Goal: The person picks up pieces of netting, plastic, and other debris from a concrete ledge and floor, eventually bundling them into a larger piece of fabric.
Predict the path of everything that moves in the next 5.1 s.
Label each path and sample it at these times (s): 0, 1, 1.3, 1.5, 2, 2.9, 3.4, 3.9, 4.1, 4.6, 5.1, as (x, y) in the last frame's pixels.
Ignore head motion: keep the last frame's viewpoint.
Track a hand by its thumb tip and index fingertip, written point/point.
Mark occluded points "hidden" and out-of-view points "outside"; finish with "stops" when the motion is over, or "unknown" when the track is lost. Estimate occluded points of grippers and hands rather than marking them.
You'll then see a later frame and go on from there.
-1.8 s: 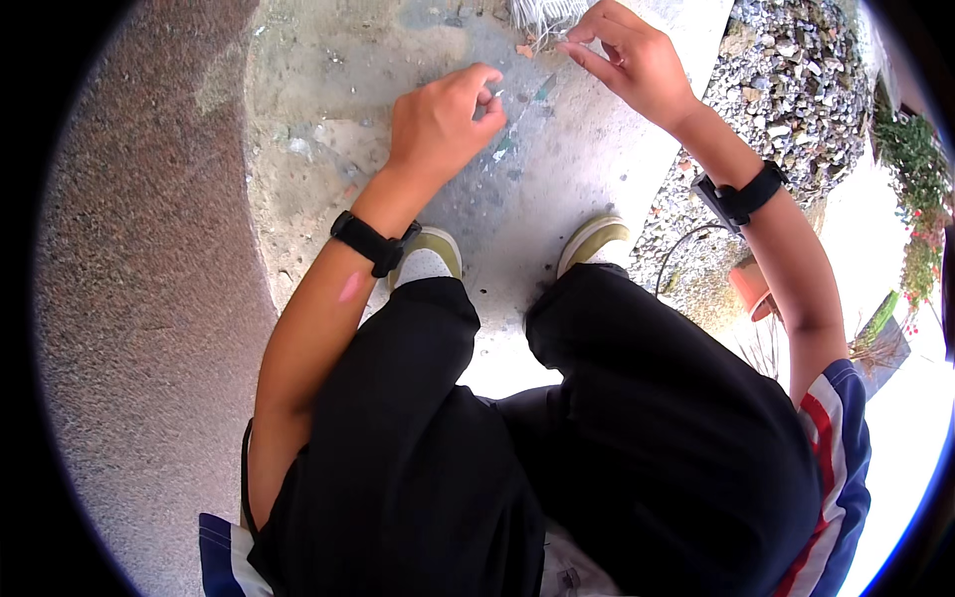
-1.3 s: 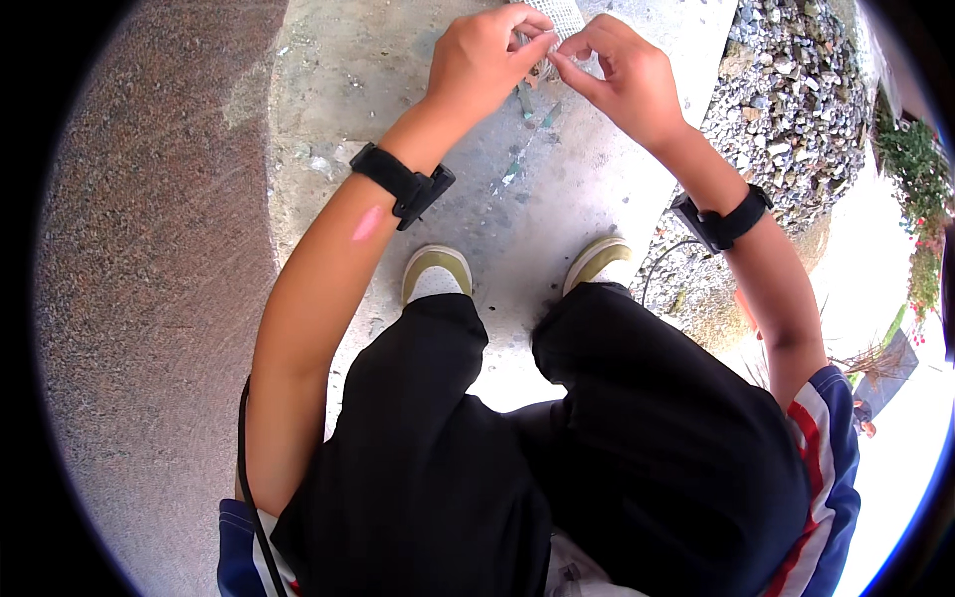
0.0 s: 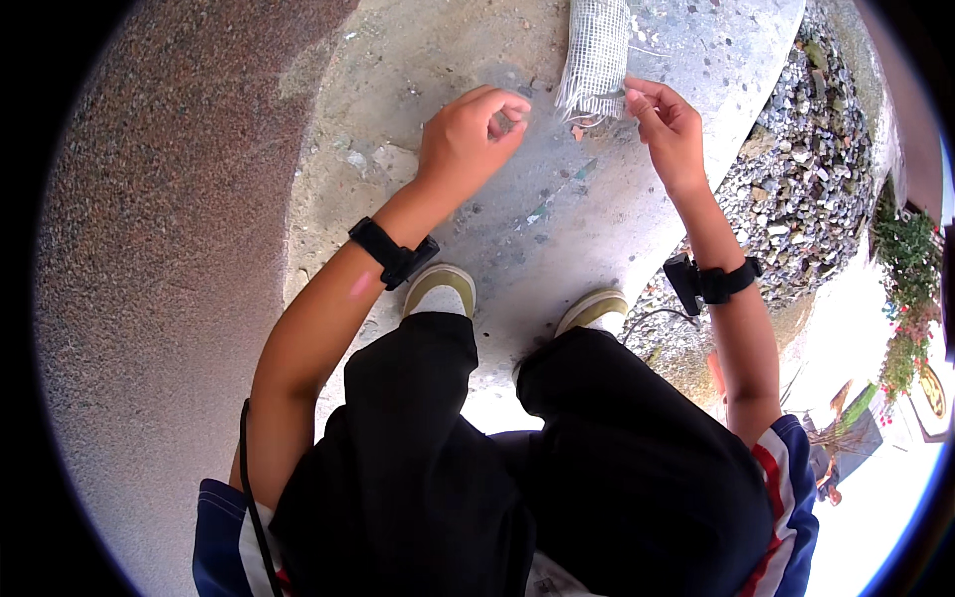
flat brown scrap: (400, 161) (400, 161) (395, 181) (384, 174) (404, 178) (576, 33) stops
left hand: (524, 128)/(521, 110) (386, 229)/(384, 206) (390, 215)/(392, 207) (387, 207)/(384, 201) (362, 221)/(342, 198) (352, 194)/(327, 175) (348, 196)/(335, 191) (343, 198)/(328, 185) (335, 195)/(321, 181) (338, 183)/(330, 180) (343, 184)/(334, 189)
right hand: (630, 95)/(627, 83) (429, 213)/(417, 180) (429, 210)/(418, 177) (424, 218)/(419, 189) (415, 172)/(414, 161) (510, 104)/(515, 71) (358, 192)/(347, 180) (353, 176)/(350, 172) (353, 176)/(353, 175) (361, 173)/(357, 155) (351, 172)/(336, 160)

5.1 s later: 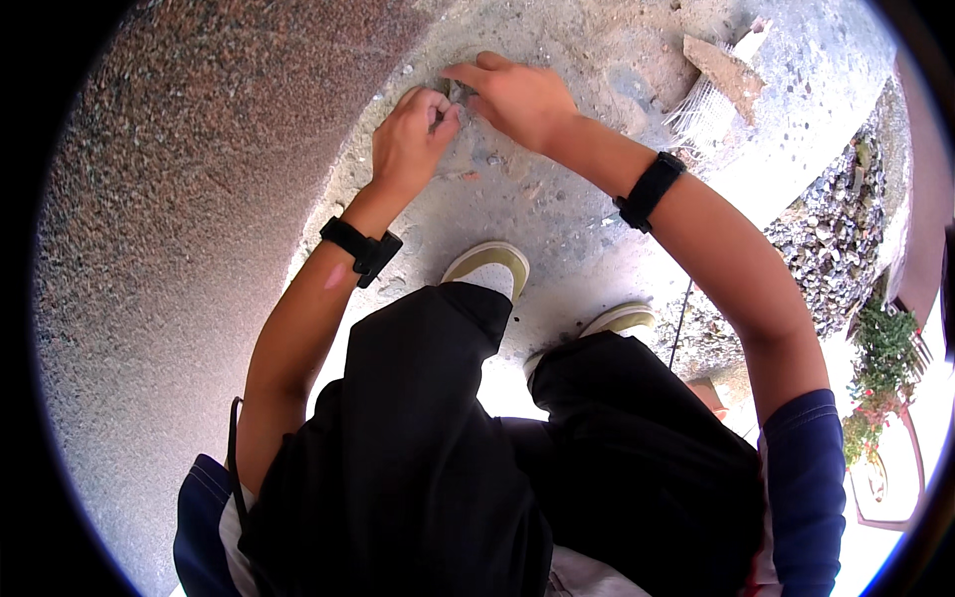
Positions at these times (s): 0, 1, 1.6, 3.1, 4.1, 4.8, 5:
white mesh netting with pale strip: (707, 104) (707, 104) (707, 104) (723, 84) (767, 110) (769, 178) (763, 173)
flat brown scrap: (724, 73) (724, 73) (724, 73) (754, 55) (794, 77) (775, 144) (771, 139)
translucent plastic strip: (454, 96) (453, 109) (489, 161) hidden (789, 79) (777, 153) (774, 146)
left hand: (457, 112)/(442, 114) (448, 143)/(439, 134) (447, 185)/(443, 172) (782, 72)/(763, 28) (768, 7)/outside (727, 81)/(735, 73) (730, 89)/(736, 83)
right hand: (474, 103)/(461, 83) (471, 105)/(459, 96) (538, 178)/(532, 149) (768, 71)/(788, 66) (823, 100)/(821, 90) (807, 160)/(804, 139) (802, 155)/(801, 137)

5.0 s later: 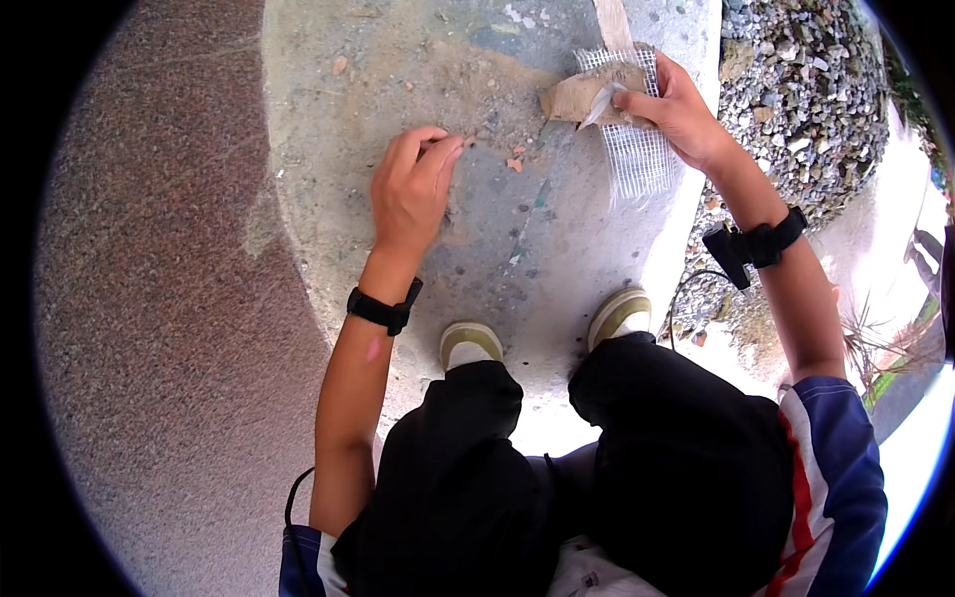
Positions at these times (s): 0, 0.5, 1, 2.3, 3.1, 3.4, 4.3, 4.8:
white mesh netting with pale strip: (631, 128) (637, 124) (637, 122) (648, 120) (653, 118) (631, 169) hidden outside
flat brown scrap: (592, 96) (606, 85) (604, 83) (618, 85) (616, 86) (581, 136) hidden outside
translucent plastic strip: (601, 101) (611, 95) (611, 93) (622, 95) (619, 97) (578, 173) hidden hidden
small orange and green debris chips: (515, 163) (515, 163) (515, 163) (557, 119) (566, 94) (504, 149) hidden hidden
left hand: (457, 151)/(455, 138) (473, 148)/(468, 140) (552, 198)/(550, 181) (543, 148)/(542, 138) (528, 137)/(532, 132) (450, 214)/(438, 195) unknown
right hand: (616, 98)/(609, 65) (627, 88)/(622, 59) (627, 89)/(625, 58) (639, 90)/(640, 62) (635, 98)/(636, 61) (605, 172)/(613, 92) unknown

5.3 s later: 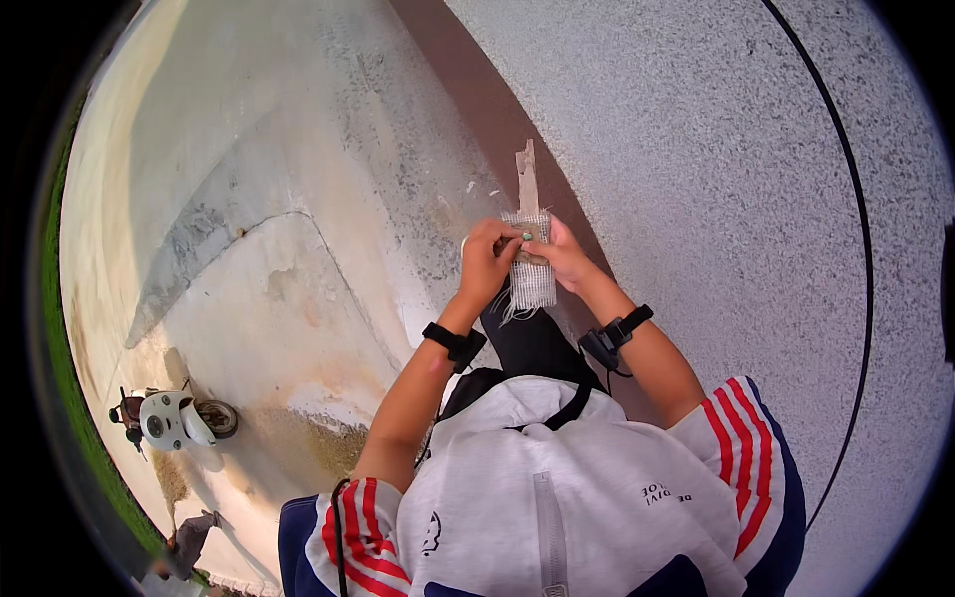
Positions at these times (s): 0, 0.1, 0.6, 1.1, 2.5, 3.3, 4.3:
white mesh netting with pale strip: (533, 266) (512, 218) (394, 61) outside outside outside (321, 4)
flat brown scrap: (530, 243) (510, 198) (395, 50) outside outside outside (320, 2)
small orange and green debris chips: (527, 236) (508, 189) hidden hidden hidden hidden hidden
left hand: (517, 239)/(518, 231) (499, 203)/(500, 195) (384, 48)/(387, 42) outside outside outside (318, 3)/(317, 4)
right hand: (525, 240)/(525, 217) (505, 198)/(506, 178) (396, 54)/(399, 49) outside outside outside (318, 0)/outside

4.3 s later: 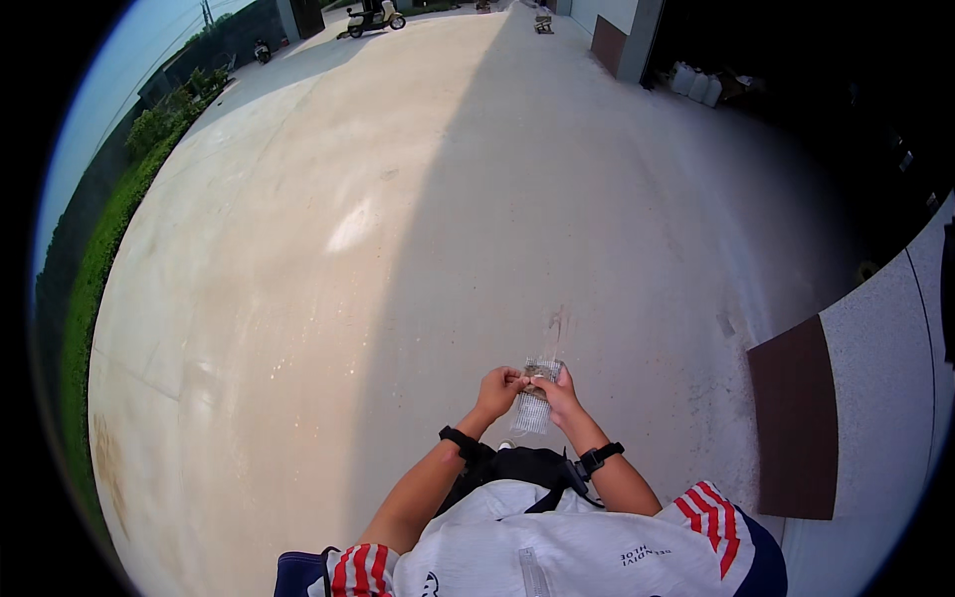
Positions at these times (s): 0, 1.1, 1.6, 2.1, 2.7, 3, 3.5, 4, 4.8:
white mesh netting with pale strip: (536, 397) (528, 152) (530, 113) (514, 88) (513, 61) (504, 50) (503, 31) (505, 22) (506, 8)
flat brown scrap: (537, 382) (527, 144) (530, 108) (512, 85) (512, 58) (504, 49) hidden hidden hidden
left hand: (527, 378)/(524, 376) (520, 147)/(514, 150) (526, 108)/(521, 111) (507, 85)/(503, 87) (511, 59)/(507, 60) (501, 49)/(498, 49) (501, 29)/(499, 28) (504, 20)/(503, 20) (504, 6)/(505, 4)
right hand: (534, 376)/(542, 362) (522, 142)/(525, 138) (527, 107)/(532, 105) (508, 84)/(512, 82) (511, 54)/(514, 55) (506, 44)/(506, 46) (504, 28)/(505, 31) (506, 20)/(506, 23) (509, 9)/(508, 10)

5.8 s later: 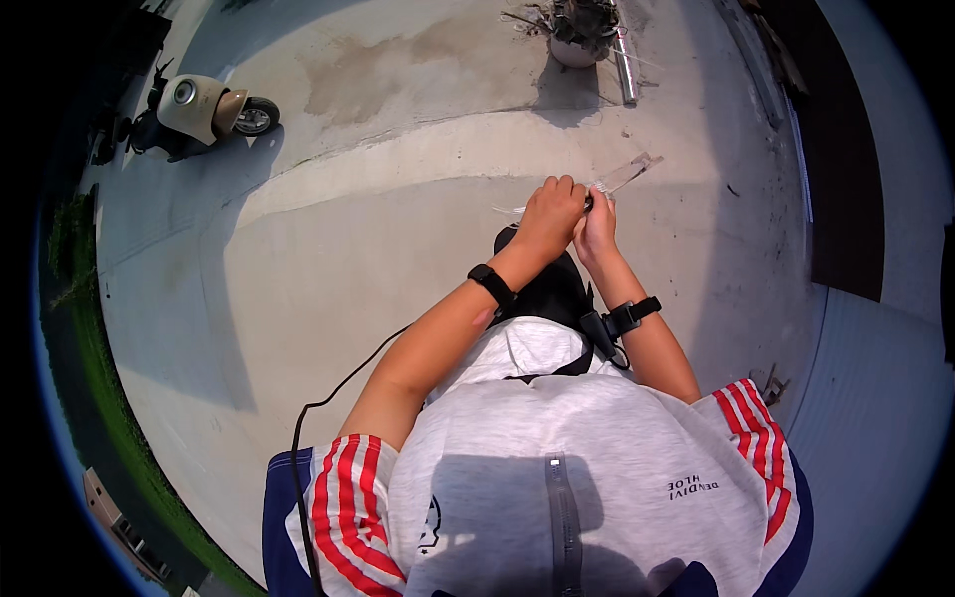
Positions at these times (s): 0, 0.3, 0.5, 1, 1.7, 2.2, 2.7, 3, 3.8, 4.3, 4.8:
white mesh netting with pale strip: (588, 203) (548, 132) (520, 76) (521, 39) (544, 19) (562, 31) (576, 32) (581, 31) hidden hidden hidden
left hand: (575, 213)/(576, 199) (536, 139)/(538, 121) (514, 87)/(515, 69) (504, 44)/(512, 32) (536, 16)/(538, 10) (552, 27)/(557, 24) (561, 29)/(572, 32) (564, 29)/(575, 34) outside (603, 9)/(606, 14) (613, 46)/(617, 53)
right hand: (594, 187)/(589, 189) (553, 116)/(550, 120) (528, 68)/(534, 74) (521, 28)/(532, 38) (547, 12)/(557, 28) (565, 26)/(568, 43) (566, 23)/(580, 36) (572, 19)/(586, 30) (490, 60)/(491, 62) (439, 57)/(441, 59) (450, 75)/(451, 74)

